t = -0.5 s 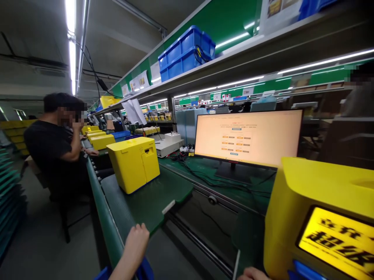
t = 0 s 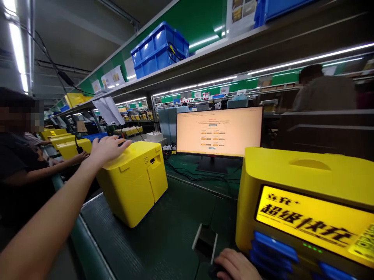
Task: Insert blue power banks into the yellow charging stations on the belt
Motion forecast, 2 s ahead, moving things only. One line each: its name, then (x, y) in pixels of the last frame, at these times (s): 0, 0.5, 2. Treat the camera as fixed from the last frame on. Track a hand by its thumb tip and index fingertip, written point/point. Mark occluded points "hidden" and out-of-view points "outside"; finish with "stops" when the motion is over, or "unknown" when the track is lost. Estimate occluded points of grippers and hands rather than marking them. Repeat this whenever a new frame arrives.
yellow charging station: (133, 181) (138, 199) (172, 173)
left hand: (131, 143)/(126, 143) (141, 155)/(144, 152) (170, 140)/(163, 151)

